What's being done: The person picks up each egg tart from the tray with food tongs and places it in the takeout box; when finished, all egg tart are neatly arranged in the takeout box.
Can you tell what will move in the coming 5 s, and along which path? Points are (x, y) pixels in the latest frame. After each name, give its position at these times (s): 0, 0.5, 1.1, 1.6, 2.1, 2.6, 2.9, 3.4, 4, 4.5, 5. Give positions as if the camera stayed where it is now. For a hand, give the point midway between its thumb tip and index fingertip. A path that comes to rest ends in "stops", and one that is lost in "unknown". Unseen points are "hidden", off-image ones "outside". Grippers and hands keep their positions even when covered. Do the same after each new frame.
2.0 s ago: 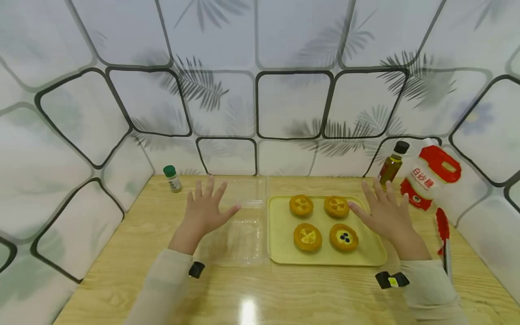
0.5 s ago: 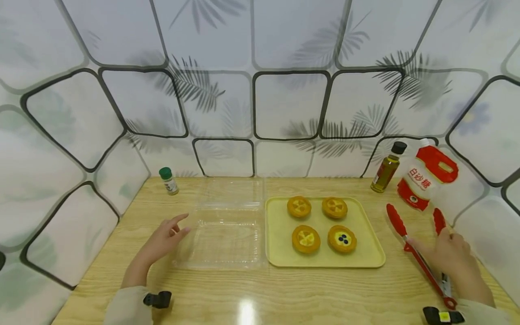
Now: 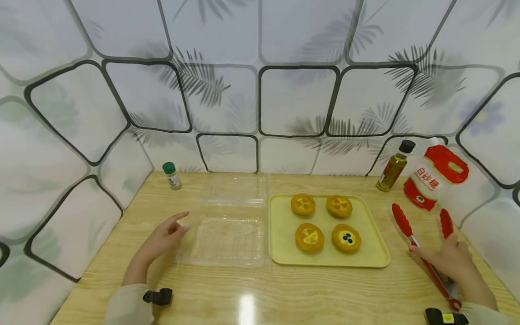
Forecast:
red food tongs: (437, 255) (430, 253) (403, 225) (356, 215) (337, 212) (332, 212) (331, 210) (330, 212) (322, 205) (289, 208) (254, 219)
egg tart with yellow fruit: (303, 205) (303, 205) (303, 205) (303, 205) (303, 205) (303, 205) (303, 205) (302, 205) (293, 195) (255, 205) (221, 222)

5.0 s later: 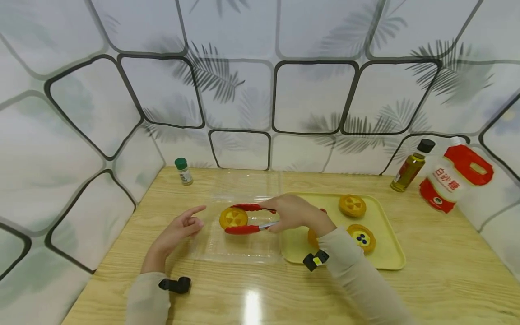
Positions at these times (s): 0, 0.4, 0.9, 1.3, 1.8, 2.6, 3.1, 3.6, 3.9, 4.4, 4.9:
red food tongs: (271, 218) (261, 221) (257, 221) (258, 222) (264, 217) (323, 207) (369, 214) (394, 217) (395, 221) (393, 223) (392, 224)
egg tart with yellow fruit: (233, 219) (226, 222) stops
right hand: (264, 217) (254, 219) (251, 219) (251, 220) (258, 214) (314, 203) (361, 209) (385, 214) (387, 217) stops

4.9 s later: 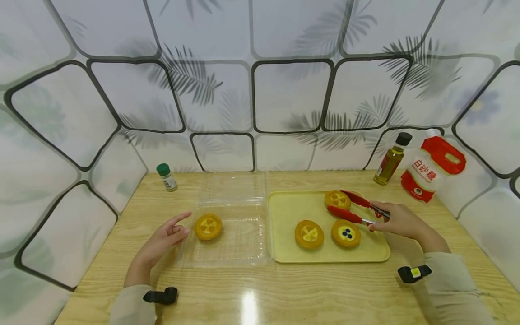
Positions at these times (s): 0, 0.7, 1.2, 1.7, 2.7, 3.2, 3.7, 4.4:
red food tongs: (375, 217) (377, 217) (379, 215) (375, 209) (311, 215) (283, 222) (276, 223) (276, 223)
egg tart with yellow fruit: (337, 201) (337, 202) (338, 200) (332, 195) (265, 208) (240, 219) stops
right hand: (368, 214) (369, 214) (370, 212) (365, 207) (302, 213) (275, 221) (268, 222) (268, 222)

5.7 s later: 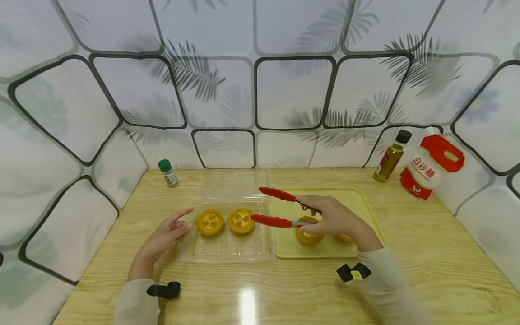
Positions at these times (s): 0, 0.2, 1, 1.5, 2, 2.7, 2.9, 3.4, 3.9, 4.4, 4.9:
red food tongs: (305, 215) (319, 216) (360, 236) (353, 242) (348, 240) (349, 240) (350, 239) (347, 232) (320, 228) (281, 227) (260, 229)
egg tart with yellow fruit: (309, 231) (309, 231) (309, 231) (309, 231) (309, 231) (310, 230) (311, 228) (304, 221) (275, 222) (237, 230) (220, 237)
right hand: (296, 213) (310, 214) (350, 233) (343, 236) (339, 237) (340, 238) (341, 237) (338, 230) (310, 227) (270, 229) (251, 230)

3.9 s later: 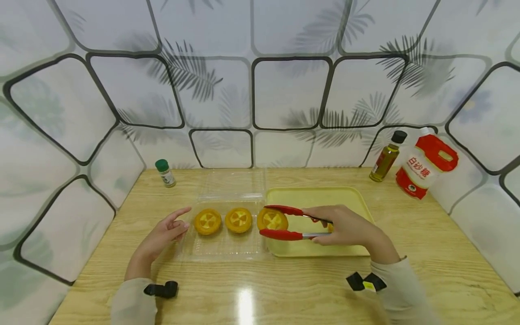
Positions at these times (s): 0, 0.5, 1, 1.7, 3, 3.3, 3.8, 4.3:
red food tongs: (317, 227) (278, 226) (257, 228) (251, 231) (256, 228) (263, 223) (290, 219) (328, 216)
egg tart with yellow fruit: (272, 221) (235, 229) (218, 236) (214, 241) (220, 242) stops
right hand: (306, 226) (268, 228) (249, 229) (242, 232) (249, 227) (255, 223) (282, 216) (320, 214)

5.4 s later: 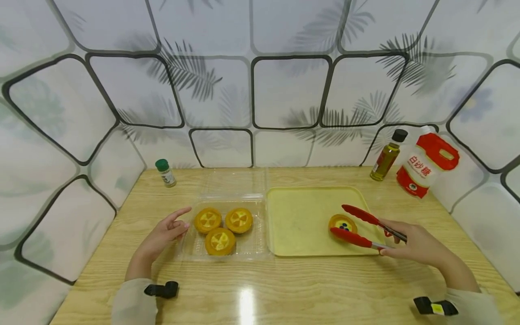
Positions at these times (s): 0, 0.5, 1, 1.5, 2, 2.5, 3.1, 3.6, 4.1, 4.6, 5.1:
red food tongs: (389, 240) (387, 245) (387, 245) (387, 246) (383, 241) (366, 232) (333, 221) (300, 219) (288, 225) stops
egg tart with blueberries: (343, 227) (343, 227) (343, 228) (343, 228) (338, 224) (319, 216) (286, 215) (255, 224) (246, 235) (245, 237) (247, 239)
right hand: (377, 234) (376, 239) (375, 241) (375, 241) (371, 238) (353, 229) (323, 221) (290, 222) (278, 226) stops

